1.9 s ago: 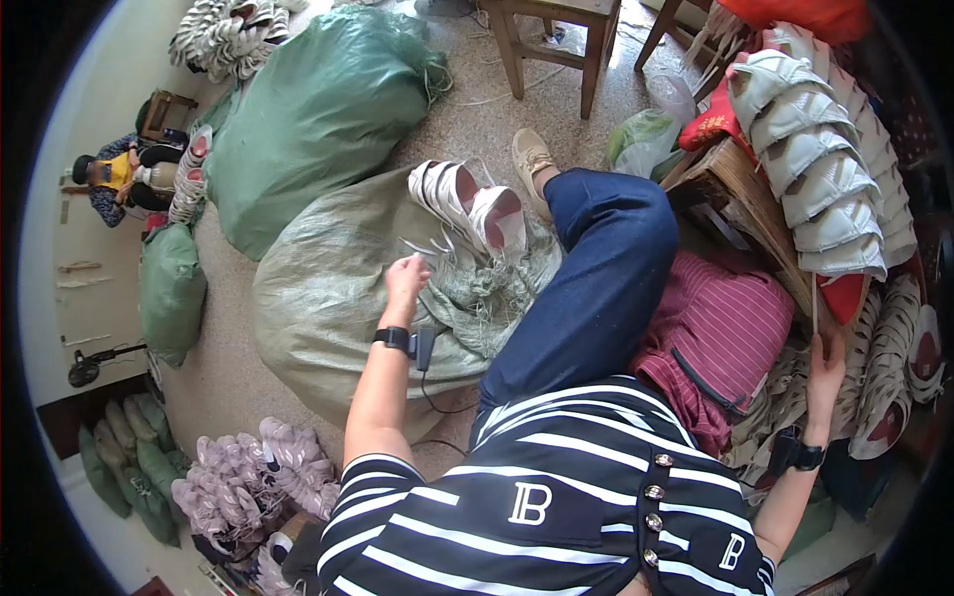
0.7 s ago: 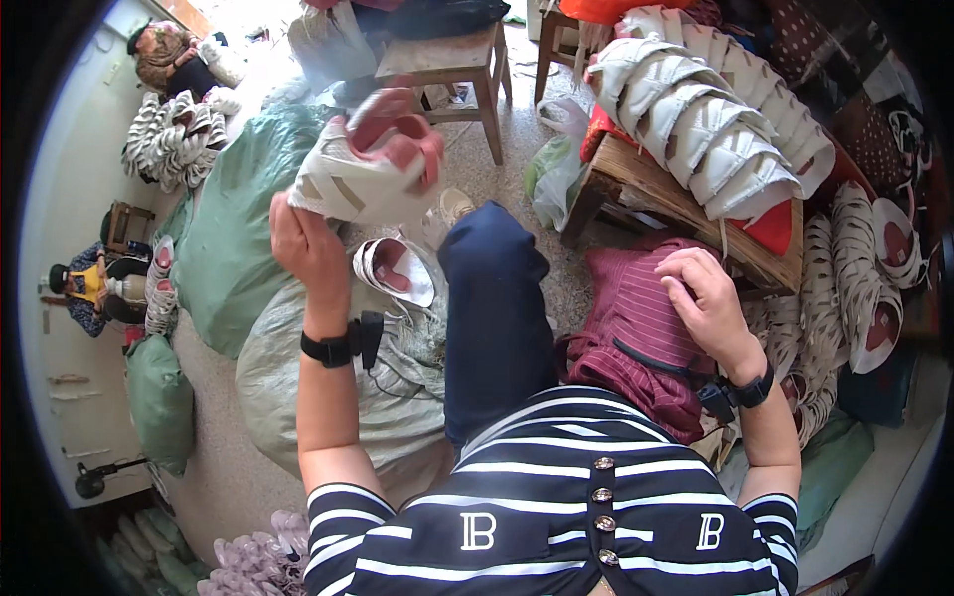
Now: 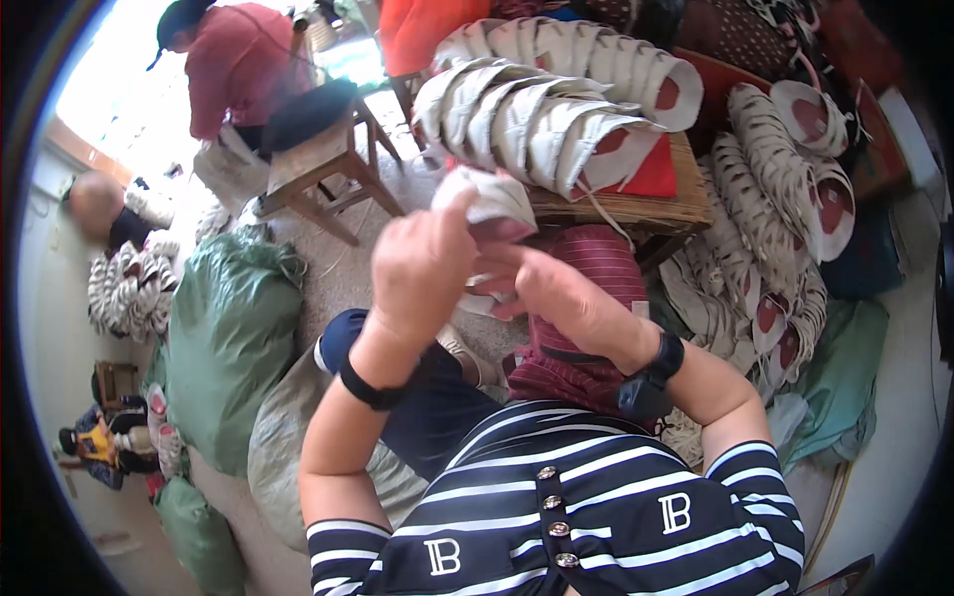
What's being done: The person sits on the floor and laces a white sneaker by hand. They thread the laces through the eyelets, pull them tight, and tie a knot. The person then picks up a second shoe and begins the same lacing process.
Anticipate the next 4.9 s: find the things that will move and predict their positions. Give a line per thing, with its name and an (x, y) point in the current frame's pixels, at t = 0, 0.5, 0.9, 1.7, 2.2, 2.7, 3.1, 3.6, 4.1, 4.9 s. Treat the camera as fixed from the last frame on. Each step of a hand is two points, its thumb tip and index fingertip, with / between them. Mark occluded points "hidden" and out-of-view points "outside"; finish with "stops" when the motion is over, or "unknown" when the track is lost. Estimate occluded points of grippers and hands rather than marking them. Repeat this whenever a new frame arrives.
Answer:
white and pink sneaker upper: (486, 216) (602, 287) (613, 292) (601, 289) (599, 291) (595, 288) (598, 287) (621, 282) (621, 282) (602, 279)
white shoelace: hidden hidden hidden hidden hidden hidden hidden (690, 343) (668, 290) (611, 295)
left hand: (458, 231)/(469, 188) (564, 280)/(551, 228) (596, 238)/(586, 219) (561, 234)/(566, 226) (575, 227)/(579, 211) (567, 231)/(562, 212) (565, 239)/(560, 218) (613, 301)/(625, 257) (584, 320)/(587, 328) (595, 305)/(595, 299)
right hand: (516, 269)/(481, 259) (657, 247)/(629, 240) (656, 235)/(633, 228) (606, 269)/(605, 241) (686, 228)/(668, 219) (679, 377)/(680, 395) (683, 371)/(682, 392) (687, 344)/(678, 354) (754, 267)/(744, 272) (624, 301)/(619, 295)

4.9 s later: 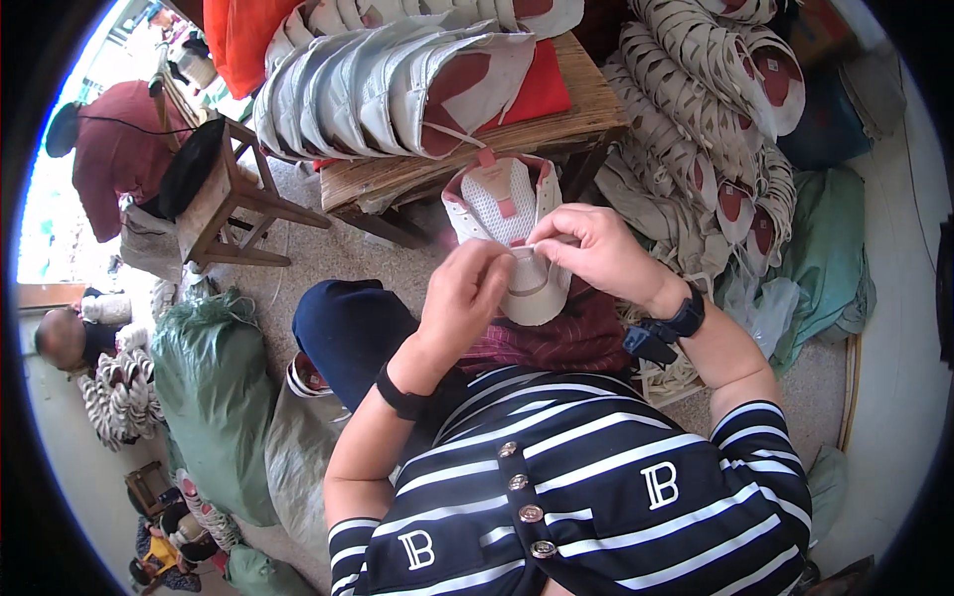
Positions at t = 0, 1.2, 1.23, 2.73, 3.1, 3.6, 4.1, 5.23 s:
white shoelace: (525, 247) (536, 250) (536, 250) (449, 243) (464, 278) (510, 251) (518, 247) (508, 251)
left hand: (508, 264)/(507, 257) (518, 273)/(518, 250) (519, 273)/(518, 250) (311, 262)/(309, 257) (212, 407)/(213, 400) (256, 286)/(253, 265) (490, 265)/(493, 271) (485, 264)/(487, 237)
right hand: (541, 249)/(534, 244) (539, 254)/(542, 246) (538, 253)/(541, 246) (543, 250)/(539, 234) (607, 262)/(615, 261) (726, 234)/(722, 228) (646, 210)/(640, 193) (547, 250)/(562, 246)

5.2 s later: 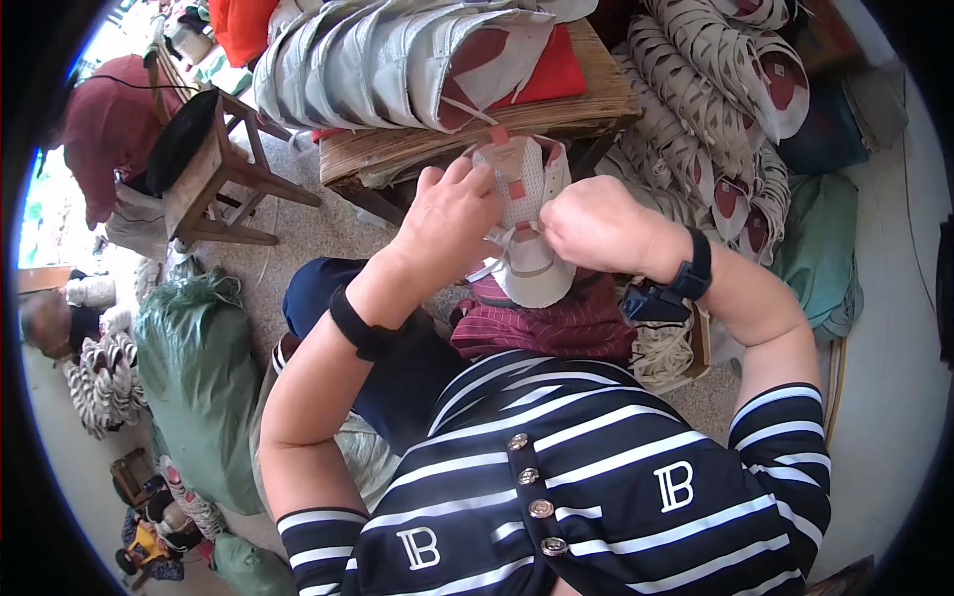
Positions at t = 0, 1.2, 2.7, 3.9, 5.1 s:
white shoelace: (514, 232) (547, 214) (501, 232) (499, 212) (501, 223)
left hand: (490, 245)/(495, 217) (536, 187)/(530, 179) (492, 165)/(501, 166) (434, 155)/(465, 176) (445, 204)/(471, 229)
right hand: (554, 234)/(569, 230) (562, 213)/(554, 197) (517, 177)/(512, 175) (547, 213)/(552, 200) (584, 230)/(584, 229)

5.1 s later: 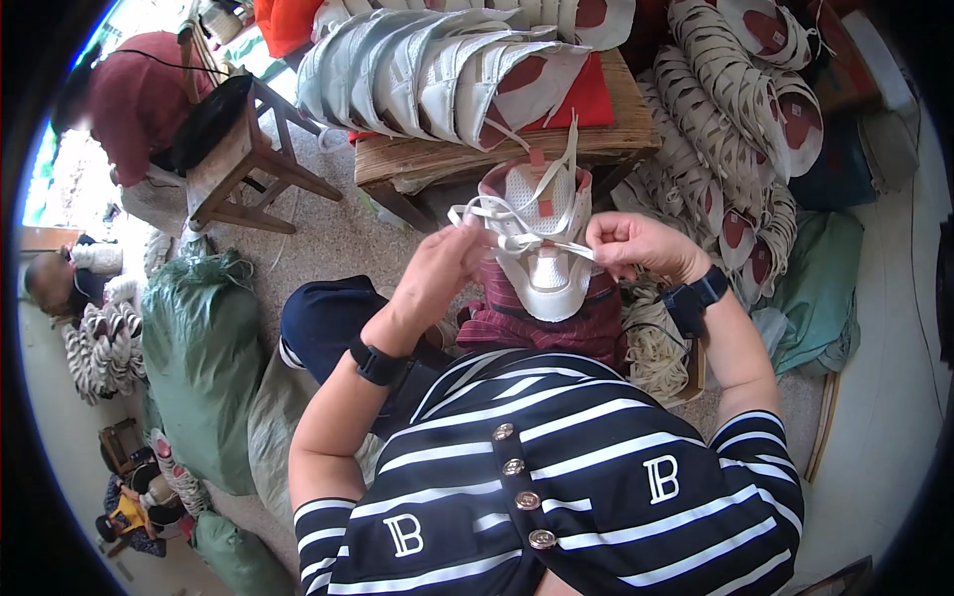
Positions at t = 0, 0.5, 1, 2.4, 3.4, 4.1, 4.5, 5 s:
white shoelace: (522, 240) (528, 209) (507, 221) (534, 238) (520, 233) (519, 232) (521, 237) (528, 240)
left hand: (471, 217)/(493, 243) (454, 42)/(448, 111) (418, 78)/(466, 144) (202, 263)/(204, 272) (488, 239)/(481, 230) (494, 238)/(486, 234) (493, 234)/(485, 231) (467, 232)/(467, 226)
right hand: (597, 254)/(597, 253) (565, 307)/(557, 298) (529, 245)/(516, 205) (820, 191)/(820, 175) (560, 247)/(565, 236) (560, 246)/(565, 229) (556, 249)/(559, 233) (574, 228)/(577, 242)

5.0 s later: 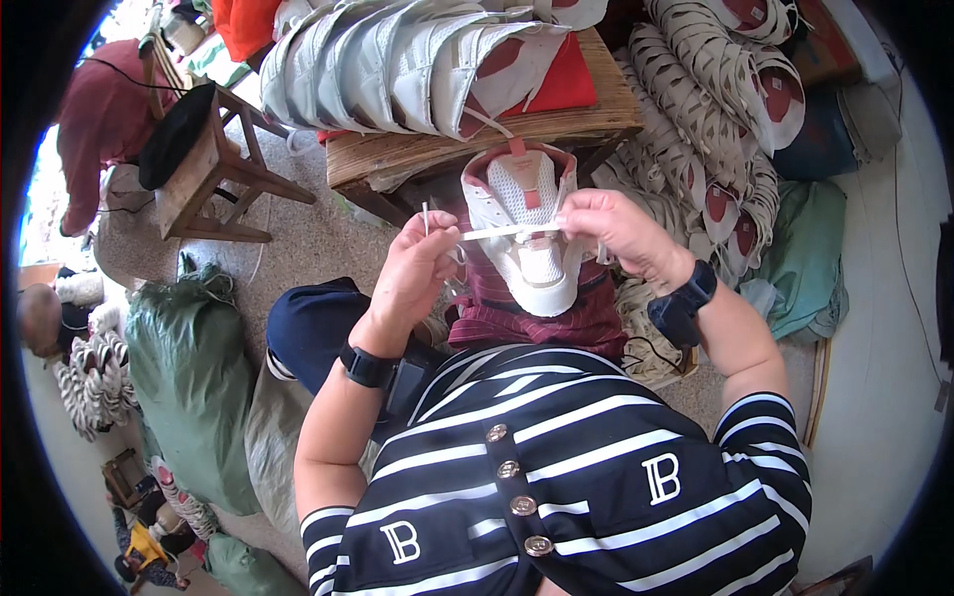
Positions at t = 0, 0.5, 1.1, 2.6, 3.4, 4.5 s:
white shoelace: (514, 231) (528, 227) (529, 232) (525, 230) (495, 239) (554, 217)
left hand: (450, 227)/(450, 221) (474, 228)/(481, 234) (492, 243)/(482, 253) (497, 224)/(490, 220) (484, 187)/(484, 197) (338, 136)/(373, 165)
right hand: (562, 215)/(565, 229) (600, 190)/(591, 165) (565, 227)/(572, 233) (554, 217)/(564, 205) (526, 171)/(525, 197) unknown

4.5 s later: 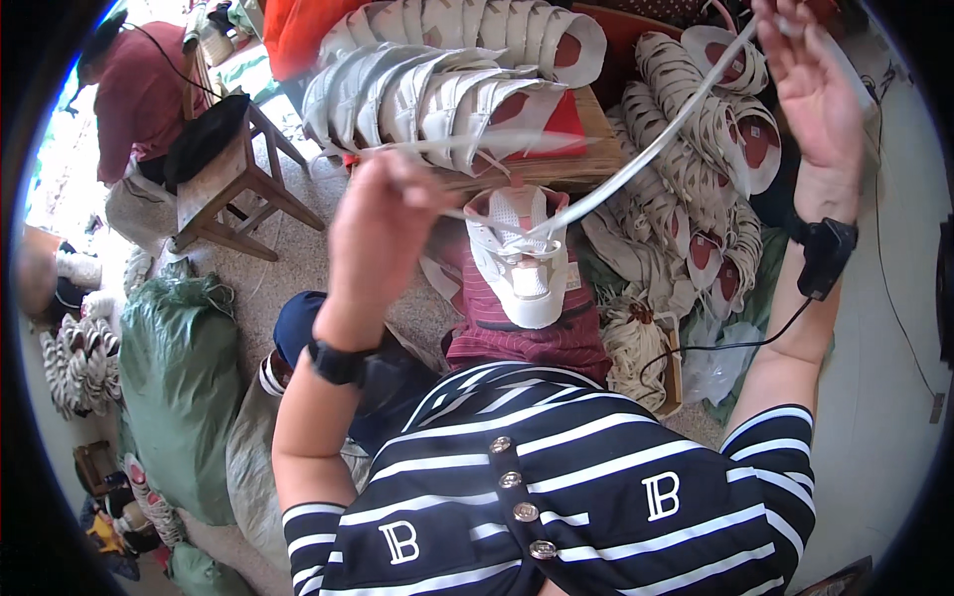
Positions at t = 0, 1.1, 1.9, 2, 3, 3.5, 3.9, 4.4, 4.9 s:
white shoelace: (543, 231) (524, 244) (518, 249) (520, 248) (521, 255) (520, 255) (519, 252) (520, 252) (504, 251)
left hand: (376, 155)/(402, 181) (242, 232)/(252, 230) (260, 237)/(271, 231) (280, 231)/(295, 223) (481, 256)/(489, 276) (491, 255)/(483, 253) (476, 256)/(477, 234) (494, 244)/(486, 243) (464, 182)/(484, 194)
right hand: (811, 34)/(794, 13) (681, 184)/(673, 174) (579, 212)/(573, 192) (579, 212)/(575, 189) (559, 237)/(569, 235) (556, 244)/(554, 232) (568, 244)/(564, 229) (546, 234)/(550, 231) (529, 225)/(531, 224)

